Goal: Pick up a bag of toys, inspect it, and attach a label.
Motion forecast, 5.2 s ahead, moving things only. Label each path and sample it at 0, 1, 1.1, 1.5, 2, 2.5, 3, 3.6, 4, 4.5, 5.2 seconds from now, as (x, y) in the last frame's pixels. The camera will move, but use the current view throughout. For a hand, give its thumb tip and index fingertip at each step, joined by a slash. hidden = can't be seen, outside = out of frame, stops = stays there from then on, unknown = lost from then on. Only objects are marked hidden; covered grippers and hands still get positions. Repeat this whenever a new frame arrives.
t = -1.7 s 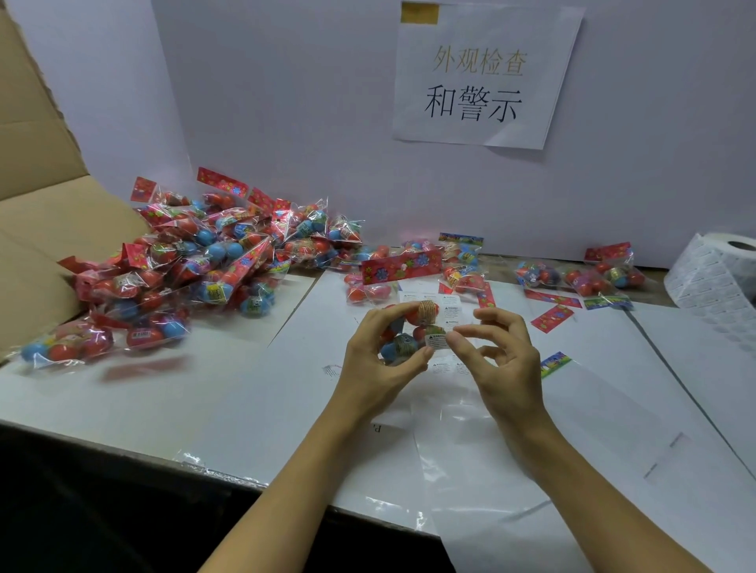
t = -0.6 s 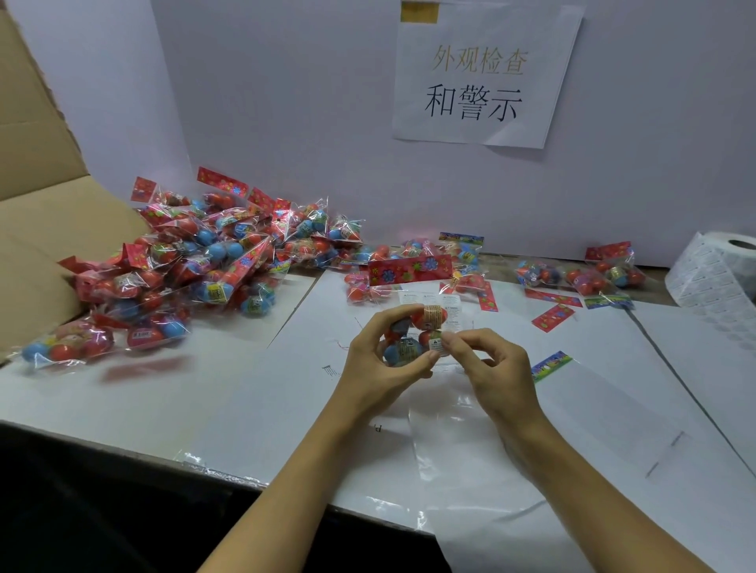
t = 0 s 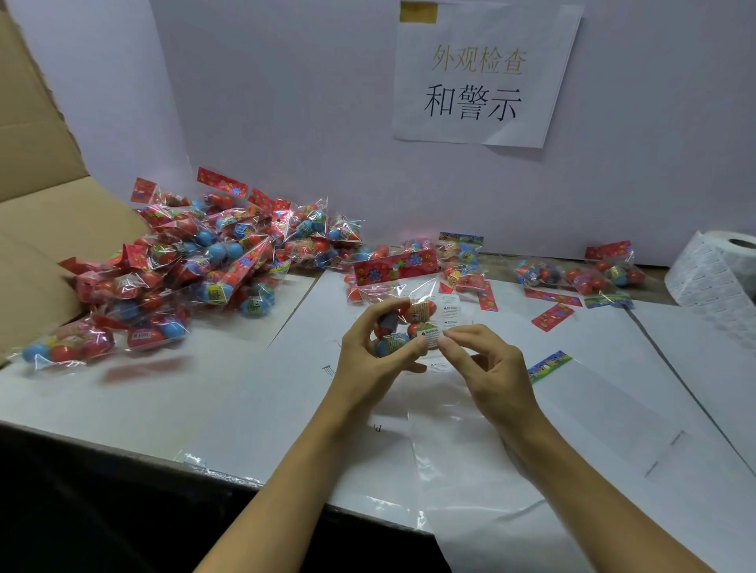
toy egg bag with red header: (402, 311) (459, 298) (469, 306) (572, 422) hidden hidden hidden hidden hidden hidden hidden
toy egg bag with blue-green header: (361, 292) (361, 292) (361, 292) (361, 292) (361, 292) (361, 292) (371, 281) (379, 265) (432, 338) (429, 361) (445, 340)
small white label sticker: (431, 338) (491, 319) (502, 321) (637, 433) hidden hidden hidden hidden hidden hidden hidden
left hand: (428, 340)/(411, 298) (417, 321)/(372, 276) (431, 333)/(413, 303) unknown
right hand: (442, 341)/(436, 332) (495, 312)/(490, 314) (505, 316)/(500, 323) (645, 437)/(641, 439) outside (427, 346)/(425, 344) (432, 340)/(427, 336) (444, 324)/(437, 327) (446, 324)/(439, 326) (432, 340)/(421, 348) (457, 315)/(445, 321)

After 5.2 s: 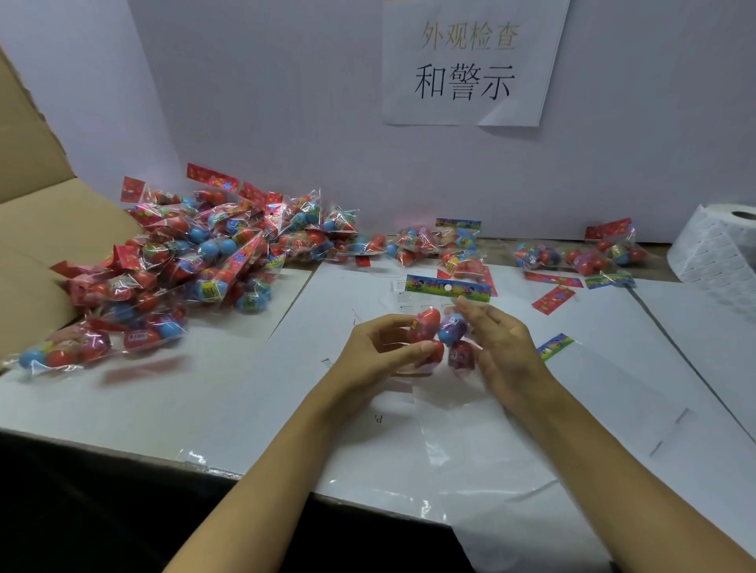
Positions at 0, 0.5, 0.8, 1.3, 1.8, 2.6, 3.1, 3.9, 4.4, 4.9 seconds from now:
toy egg bag with blue-green header: (443, 328) (413, 298) (414, 298) (422, 307) (439, 300) (419, 338) (430, 324) (411, 292) (408, 288) (416, 281)
left hand: (435, 340)/(431, 319) (406, 317)/(396, 294) (409, 317)/(398, 296) (395, 308)/(410, 300) (385, 308)/(399, 311) (409, 314)/(418, 326) (425, 331)/(425, 330) (420, 326)/(414, 304) (404, 319)/(410, 306) (396, 321)/(401, 290)
right hand: (455, 302)/(443, 308) (433, 320)/(434, 303) (437, 320)/(436, 304) (442, 318)/(453, 310) (432, 330)/(442, 302) (431, 320)/(421, 331) (449, 302)/(432, 311) (421, 327)/(417, 338) (435, 314)/(416, 330) (448, 301)/(441, 320)

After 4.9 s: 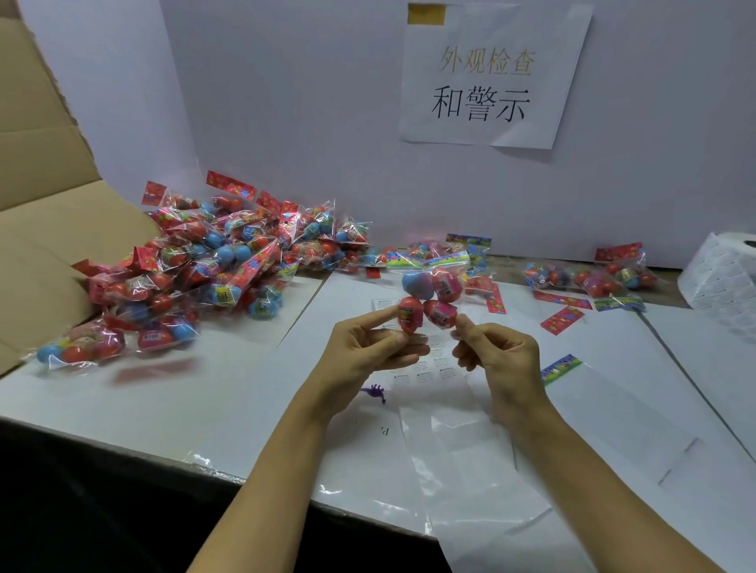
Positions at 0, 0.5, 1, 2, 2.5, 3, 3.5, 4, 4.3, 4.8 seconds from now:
toy egg bag with blue-green header: (429, 295) (455, 299) (438, 308) (452, 322) (428, 349) (330, 318) (325, 332) stops
strip of label backing paper: (443, 416) (443, 416) (443, 416) (443, 416) (443, 416) (443, 416) (460, 393) (447, 401) (452, 407) (453, 409)
left hand: (407, 334)/(411, 304) (440, 366)/(440, 316) (429, 343)/(418, 321) (419, 342)/(420, 329) (409, 334)/(413, 338) (353, 316)/(322, 314) (421, 330)/(405, 363) (421, 351)/(425, 351) (425, 365)/(433, 363) (434, 368)/(445, 366)
right hand: (459, 317)/(451, 335) (432, 331)/(436, 323) (439, 330)/(432, 332) (487, 306)/(455, 324) (439, 338)/(431, 335) (455, 331)/(464, 316) (474, 325)/(503, 289) (441, 347)/(441, 331) (427, 366)/(430, 353) (434, 367)/(437, 358)

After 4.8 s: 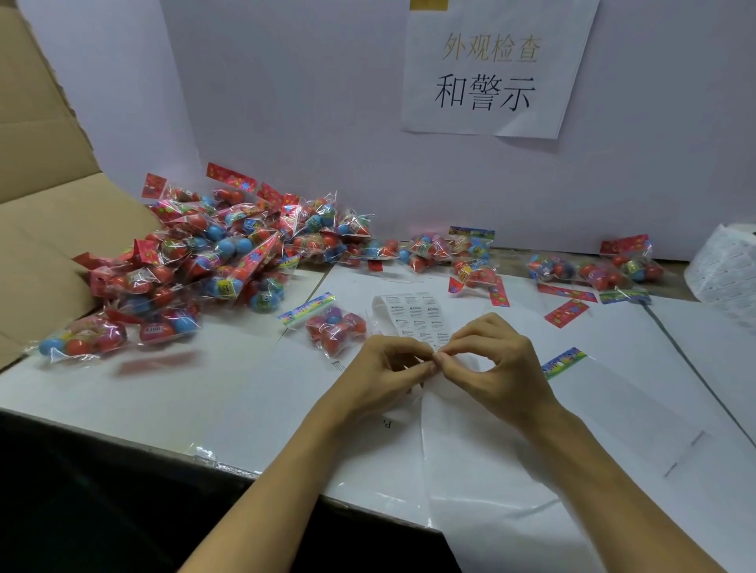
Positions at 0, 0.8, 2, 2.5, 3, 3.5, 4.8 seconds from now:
toy egg bag with blue-green header: (328, 325) (328, 325) (328, 325) (328, 325) (368, 299) (439, 342) (437, 336)
strip of label backing paper: (457, 402) (444, 389) (453, 408) stops
small white label sticker: (436, 353) (478, 317) (440, 345) (457, 320) (507, 269) (509, 289) (534, 280)
left hand: (437, 360)/(449, 358) (422, 330)/(414, 349) (447, 356)/(443, 352) (405, 331)/(388, 319) (378, 323)/(375, 298) (445, 351)/(418, 293) (446, 349)/(416, 276)
right hand: (438, 359)/(440, 350) (485, 320)/(486, 319) (442, 341)/(441, 328) (457, 328)/(465, 305) (449, 324)/(510, 267) (446, 335)/(506, 281) (477, 309)/(528, 280)

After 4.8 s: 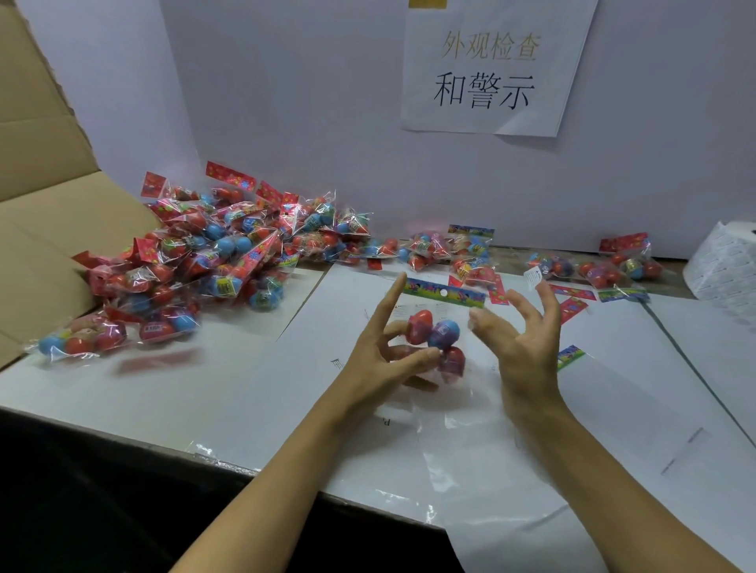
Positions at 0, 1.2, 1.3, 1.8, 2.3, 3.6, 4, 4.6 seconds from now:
toy egg bag with blue-green header: (435, 333) (410, 310) (409, 309) (409, 312) (406, 310) (535, 398) outside hidden
small white label sticker: (533, 278) (434, 335) (434, 335) (430, 337) (429, 332) hidden hidden hidden
left hand: (445, 347)/(414, 274) (431, 341)/(422, 303) (429, 340)/(422, 302) (430, 339)/(422, 308) (424, 332)/(416, 302) unknown
right hand: (476, 307)/(526, 278) (452, 332)/(440, 328) (452, 329)/(441, 324) (439, 327)/(462, 294) (433, 335)/(461, 286) (562, 397)/(553, 391) outside (628, 382)/(626, 383)

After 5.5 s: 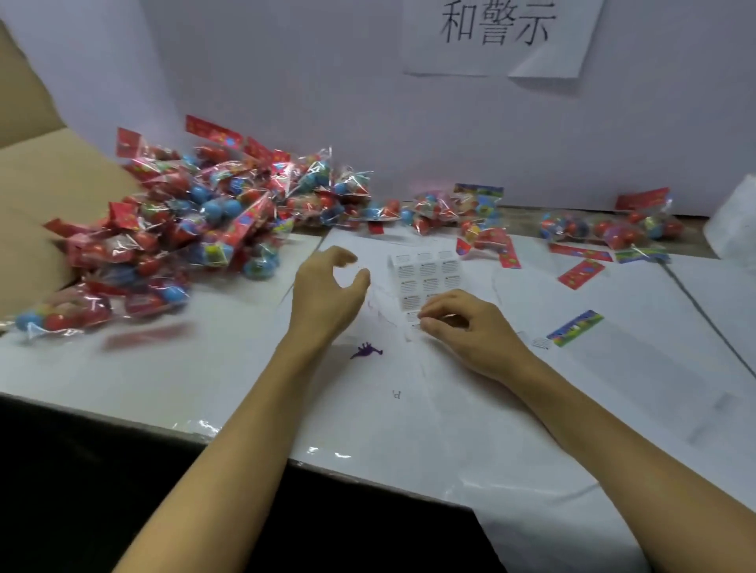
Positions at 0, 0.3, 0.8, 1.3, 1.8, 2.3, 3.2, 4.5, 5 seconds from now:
toy egg bag with red header: (224, 242) (223, 245) (192, 290) (449, 325) (465, 299) (467, 304) (473, 268) (457, 252) (449, 269)
left hand: (355, 264)/(348, 254) (282, 271)/(261, 243) (260, 253)/(261, 243) (437, 287)/(417, 231) (449, 279)/(458, 291) (443, 285)/(457, 296) (429, 275)/(439, 274) (422, 277)/(427, 263) (418, 275)/(441, 278)
right hand: (424, 322)/(420, 320) (428, 321)/(423, 319) (431, 316)/(426, 315) (446, 289)/(447, 299) (473, 274)/(465, 281) (455, 288)/(447, 297) (472, 277)/(461, 271) (481, 271)/(467, 264) (475, 270)/(461, 273)

